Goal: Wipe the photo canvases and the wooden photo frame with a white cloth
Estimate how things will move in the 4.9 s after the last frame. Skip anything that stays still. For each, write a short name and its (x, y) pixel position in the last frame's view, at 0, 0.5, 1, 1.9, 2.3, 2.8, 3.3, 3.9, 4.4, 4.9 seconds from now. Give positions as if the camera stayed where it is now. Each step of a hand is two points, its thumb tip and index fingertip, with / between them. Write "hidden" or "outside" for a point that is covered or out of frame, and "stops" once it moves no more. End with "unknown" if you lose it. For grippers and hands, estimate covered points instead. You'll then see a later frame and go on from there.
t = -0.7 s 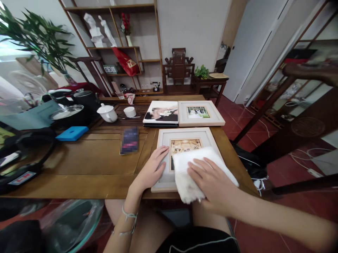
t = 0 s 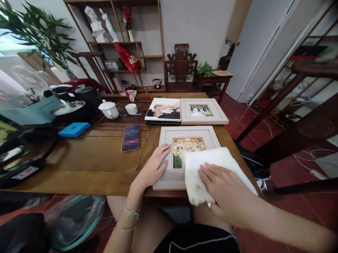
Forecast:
white folded cloth: (215, 174) (207, 136) (216, 171) (211, 157) (209, 139) (204, 147) (204, 147) (209, 133) (210, 162) (211, 130)
right hand: (210, 196)/(195, 173) (200, 149)/(195, 132) (213, 193)/(195, 170) (209, 175)/(195, 157) (201, 151)/(194, 137) (206, 163)/(191, 150) (200, 165)/(191, 155) (206, 144)/(200, 132) (204, 178)/(198, 170) (203, 140)/(199, 132)

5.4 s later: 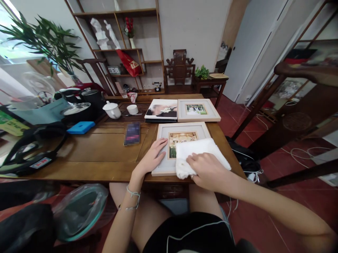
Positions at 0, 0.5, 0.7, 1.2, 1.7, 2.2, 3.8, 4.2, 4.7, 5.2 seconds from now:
white folded cloth: (200, 157) (202, 125) (201, 128) (195, 155) (196, 126) (189, 164) (198, 130) (194, 166) (183, 158) (198, 141)
right hand: (194, 171)/(190, 166) (194, 136)/(192, 129) (196, 140)/(189, 128) (188, 167)/(180, 155) (192, 138)/(184, 128) (188, 181)/(174, 167) (190, 141)/(184, 134) (195, 180)/(181, 171) (165, 166)/(170, 162) (184, 153)/(184, 149)

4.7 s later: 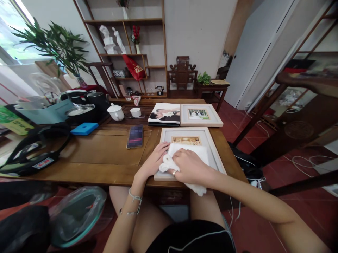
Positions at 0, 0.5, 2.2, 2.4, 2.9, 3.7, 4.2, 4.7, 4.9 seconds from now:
white folded cloth: (187, 164) (201, 147) hidden (206, 169) (208, 152) (210, 134) (213, 157) (209, 133) (207, 136)
right hand: (169, 171)/(173, 167) (187, 158)/(187, 154) unknown

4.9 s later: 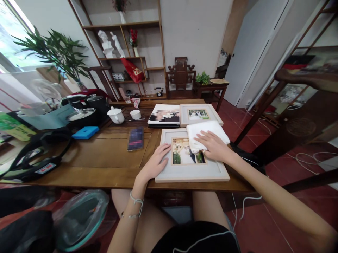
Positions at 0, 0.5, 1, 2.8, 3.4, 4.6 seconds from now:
white folded cloth: (207, 136) (201, 149) (204, 147) hidden (208, 132) (192, 163)
right hand: (204, 151)/(193, 141) (201, 165)/(187, 152) (197, 163)/(191, 158) unknown

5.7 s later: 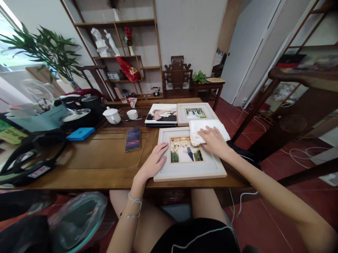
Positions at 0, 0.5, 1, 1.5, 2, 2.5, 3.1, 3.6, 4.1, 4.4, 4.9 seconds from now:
white folded cloth: (209, 132) (204, 154) (203, 131) (194, 164) (200, 127) (199, 171) (192, 136) (183, 173) (187, 135) (175, 133) (206, 129)
right hand: (208, 142)/(200, 138) (204, 168)/(189, 158) (200, 144)/(190, 135) (199, 178)/(182, 169) (200, 138)/(191, 131) (201, 187)/(187, 177) (185, 147)/(178, 137) (174, 183)/(170, 178) (177, 141)/(170, 136) (172, 142)/(165, 137) (206, 140)/(193, 132)

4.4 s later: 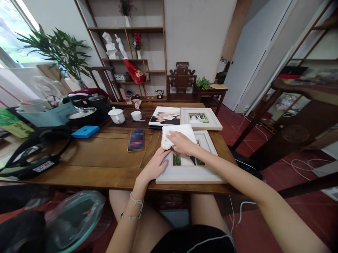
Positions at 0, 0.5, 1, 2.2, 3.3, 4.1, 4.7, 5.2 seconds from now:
white folded cloth: (178, 136) (208, 133) (206, 152) (210, 174) (202, 169) (199, 161) (199, 137) (192, 165)
right hand: (175, 145)/(167, 139) (208, 144)/(195, 136) (211, 171)/(192, 160) (210, 191)/(195, 179) (200, 182)/(189, 174) (195, 174)/(187, 169) (194, 146)/(187, 136) (180, 173)/(177, 170)

